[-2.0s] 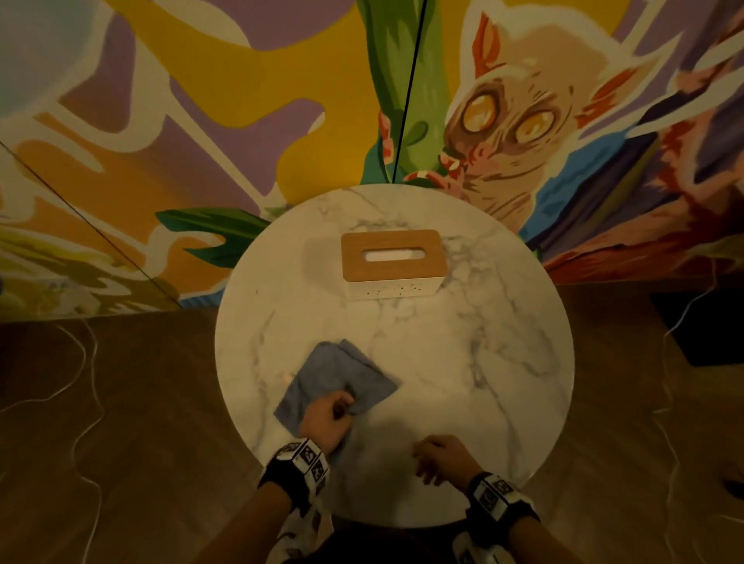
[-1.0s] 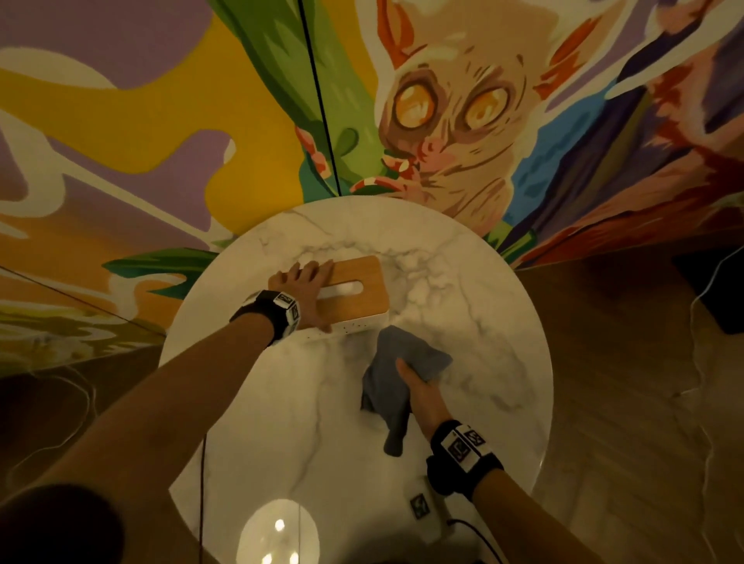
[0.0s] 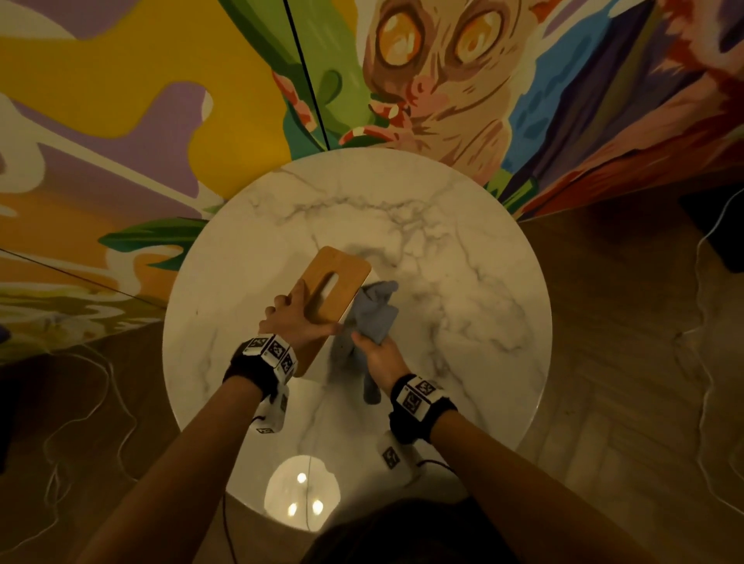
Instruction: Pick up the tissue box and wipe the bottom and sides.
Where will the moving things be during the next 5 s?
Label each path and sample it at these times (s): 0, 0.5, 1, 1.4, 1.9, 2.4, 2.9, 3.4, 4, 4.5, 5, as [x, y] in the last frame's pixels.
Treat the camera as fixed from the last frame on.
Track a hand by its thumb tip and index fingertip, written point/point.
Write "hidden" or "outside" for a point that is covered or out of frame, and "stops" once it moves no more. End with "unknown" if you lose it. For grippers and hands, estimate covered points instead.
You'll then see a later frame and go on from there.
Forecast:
white tissue box with wooden lid: [325, 308] [324, 305] [322, 307] [315, 301] [315, 301] [333, 319] [329, 320] [329, 323] [326, 341] [327, 333] [308, 327]
blue-grey cloth: [372, 326] [378, 311] [375, 293] [369, 292] [357, 313] [363, 359] [353, 372] [398, 380] [365, 318] [414, 379] [384, 315]
left hand: [344, 328]/[300, 281] [341, 326]/[299, 279] [336, 318]/[297, 276] [333, 312]/[297, 275] [330, 300]/[293, 274] [340, 359]/[307, 292] [336, 370]/[305, 294] [329, 355]/[302, 299] [313, 392]/[297, 339] [318, 392]/[339, 360] [342, 366]/[336, 330]
right hand: [353, 331]/[352, 321] [362, 312]/[361, 302] [352, 309]/[353, 292] [341, 315]/[353, 284] [369, 282]/[362, 284] [355, 367]/[357, 364] [343, 359]/[354, 328] [414, 380]/[410, 366] [375, 342]/[364, 338] [426, 387]/[421, 387] [377, 345]/[370, 341]

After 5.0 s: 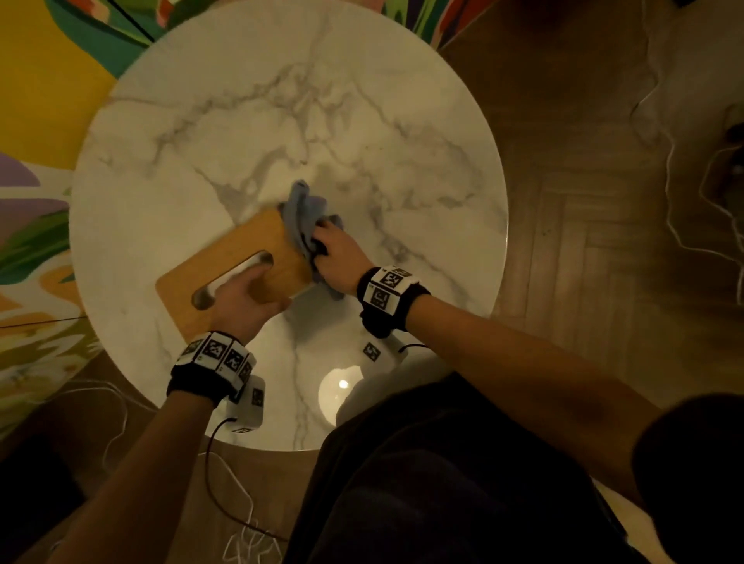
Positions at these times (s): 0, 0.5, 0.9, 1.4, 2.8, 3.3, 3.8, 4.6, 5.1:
white tissue box with wooden lid: [236, 277] [234, 277] [232, 279] [243, 266] [240, 265] [237, 263] [238, 259] [225, 247] [234, 275]
blue-grey cloth: [309, 227] [289, 210] [293, 213] [321, 245] [305, 236] [302, 225] [333, 257] [340, 248] [333, 250]
left hand: [292, 299]/[269, 265] [289, 299]/[265, 264] [288, 302]/[265, 265] [241, 236]/[231, 230] [266, 292]/[196, 256] [262, 292]/[195, 256] [239, 297]/[207, 273] [276, 285]/[256, 248] [292, 295]/[266, 263]
right hand: [317, 262]/[307, 261] [308, 251]/[297, 240] [302, 250]/[290, 237] [335, 275]/[327, 280] [288, 277]/[284, 252] [270, 258]/[273, 228] [323, 287]/[317, 280] [331, 264]/[321, 265] [309, 276]/[299, 265]

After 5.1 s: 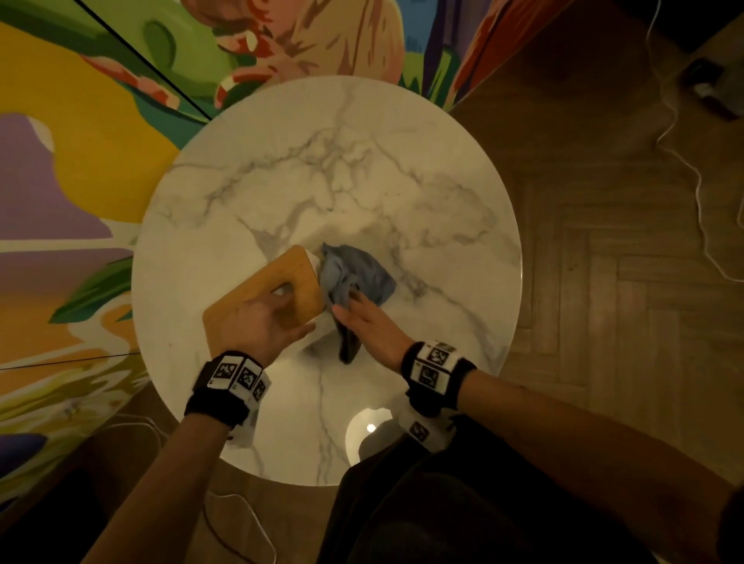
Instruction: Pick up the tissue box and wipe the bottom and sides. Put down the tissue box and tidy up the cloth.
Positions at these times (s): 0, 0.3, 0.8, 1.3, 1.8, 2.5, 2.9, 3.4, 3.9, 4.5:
white tissue box with wooden lid: [266, 309] [299, 319] [279, 321] [280, 329] [264, 324] [237, 265] stops
blue-grey cloth: [353, 285] [362, 249] [332, 253] [333, 261] [321, 280] [332, 339] [307, 395] [280, 402] [296, 427] [285, 428]
left hand: [317, 326]/[294, 298] [330, 340]/[302, 307] [327, 340]/[299, 308] [325, 337]/[297, 303] [310, 331]/[283, 298] [271, 280]/[255, 241] [276, 372]/[286, 360] [258, 418]/[248, 403] [295, 434]/[284, 428] [295, 460]/[298, 461]
right hand: [331, 308]/[324, 299] [337, 270]/[331, 267] [311, 264]/[304, 258] [319, 285]/[312, 286] [304, 283]/[298, 289] [336, 312]/[336, 320] [306, 384]/[310, 387] [289, 375]/[289, 376] [322, 425]/[315, 425] [394, 434]/[386, 441]

